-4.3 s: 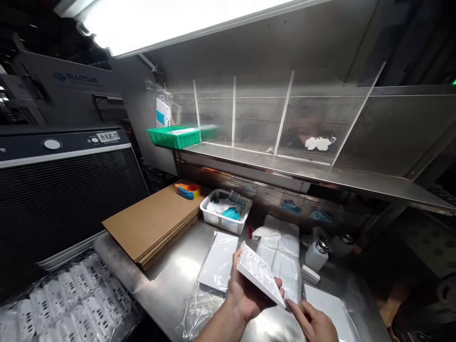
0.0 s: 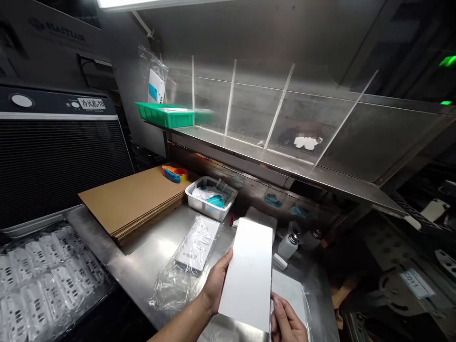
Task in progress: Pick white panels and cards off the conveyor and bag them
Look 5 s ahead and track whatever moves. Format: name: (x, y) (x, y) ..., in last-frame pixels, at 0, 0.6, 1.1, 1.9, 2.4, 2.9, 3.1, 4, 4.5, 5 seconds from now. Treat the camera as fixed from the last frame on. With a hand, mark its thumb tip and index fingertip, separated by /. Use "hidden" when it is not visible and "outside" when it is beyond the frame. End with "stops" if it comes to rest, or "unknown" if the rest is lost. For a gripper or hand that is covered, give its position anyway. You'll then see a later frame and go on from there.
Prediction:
white plastic panel: (248, 274) (251, 265) (255, 270) (250, 271) (182, 241) (213, 240) (234, 240) (246, 244) (242, 246) (241, 254)
white wiping cloth: (237, 223) (237, 223) (237, 223) (237, 223) (249, 218) (280, 225) (305, 241) (269, 234) (259, 248) (259, 253)
left hand: (234, 249)/(255, 257) (238, 244)/(256, 249) (240, 254)/(251, 249) (234, 252)/(247, 250) (167, 232)/(176, 227) (206, 229)/(212, 229) (225, 227)/(234, 230) (236, 227)/(243, 227) (232, 228)/(240, 229) (231, 232)/(238, 234)

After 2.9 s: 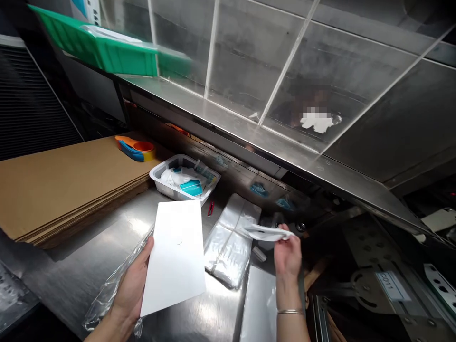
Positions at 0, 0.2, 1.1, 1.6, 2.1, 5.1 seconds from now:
white plastic panel: (175, 255) (205, 255) (220, 269) (212, 277) (209, 291) (236, 290)
white wiping cloth: (267, 232) (300, 257) (251, 270) (228, 324) outside hidden
left hand: (164, 242)/(177, 235) (192, 239)/(207, 238) (207, 244)/(218, 238) (199, 250)/(214, 246) (197, 258)/(210, 252) outside/(233, 283)
right hand: (288, 234)/(283, 231) (297, 237)/(294, 237) (262, 258)/(252, 242) (233, 283)/(217, 265) (234, 290)/(215, 271) (237, 285)/(217, 276)

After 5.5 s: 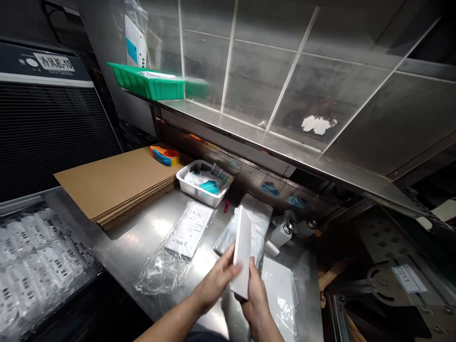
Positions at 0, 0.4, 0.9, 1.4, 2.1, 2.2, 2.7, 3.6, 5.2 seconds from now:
white plastic panel: (242, 252) (231, 249) (228, 259) (229, 268) (204, 231) (206, 231) (194, 222) (188, 219) (222, 246)
clear plastic bag: hidden hidden hidden hidden hidden hidden hidden (240, 237) (247, 245)
left hand: (240, 266)/(241, 240) (220, 248)/(225, 246) (228, 271)/(216, 232) (219, 308)/(217, 251) (188, 216)/(208, 221) (189, 217)/(210, 222) (181, 220)/(197, 209) (177, 217)/(193, 209) (214, 238)/(233, 242)
right hand: (251, 255)/(240, 258) (248, 258)/(246, 252) (227, 282)/(225, 274) (240, 273)/(241, 282) (244, 264)/(236, 264) (242, 261)/(239, 264) (221, 254)/(216, 259) (227, 261)/(224, 258) (260, 244)/(257, 253)

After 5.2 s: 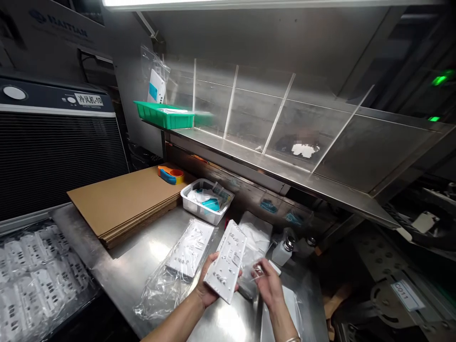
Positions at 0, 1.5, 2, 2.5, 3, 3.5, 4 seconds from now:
white plastic panel: (227, 260) (283, 317) (287, 321) stops
white plastic panel: hidden hidden hidden hidden (252, 316) (248, 290) (244, 283)
clear plastic bag: (250, 260) outside outside stops
left hand: (218, 252)/(236, 257) outside unknown
right hand: (262, 259)/(260, 270) (265, 314)/(269, 298) unknown

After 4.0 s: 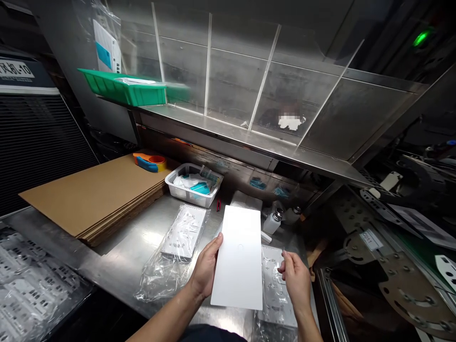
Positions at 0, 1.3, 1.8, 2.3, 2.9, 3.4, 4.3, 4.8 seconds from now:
white plastic panel: (239, 256) (264, 255) (243, 250) (241, 254) (237, 260) (238, 267) (242, 254) (218, 226)
left hand: (224, 236)/(235, 232) (273, 295)/(261, 249) (232, 252)/(241, 253) (222, 244)/(226, 241) (241, 256)/(230, 230) (244, 266)/(233, 233) (226, 268)/(237, 240) (201, 207)/(223, 217)
right hand: (285, 252)/(282, 260) (267, 263)/(249, 253) (249, 269)/(245, 264) (246, 271)/(242, 267) (241, 278)/(237, 273) (257, 245)/(253, 237) (243, 285)/(239, 277) unknown

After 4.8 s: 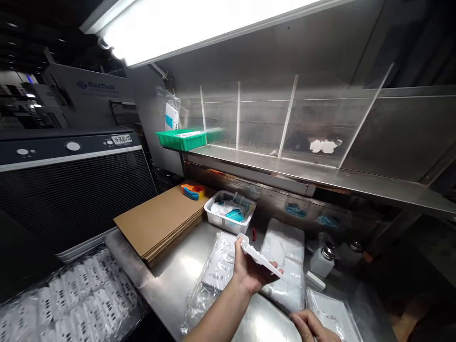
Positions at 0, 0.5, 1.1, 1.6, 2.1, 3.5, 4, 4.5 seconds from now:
white plastic panel: (259, 257) (257, 257) (231, 300) (263, 297) (285, 293) (226, 253) (247, 260) (290, 275)
clear plastic bag: hidden hidden (279, 269) (282, 278) (283, 259) (217, 280) (243, 282) (292, 285)
left hand: (241, 235)/(263, 247) (237, 239)/(258, 245) (226, 282)/(240, 286) (264, 286)/(271, 297) (278, 268)/(295, 275) (236, 268)/(225, 244) unknown

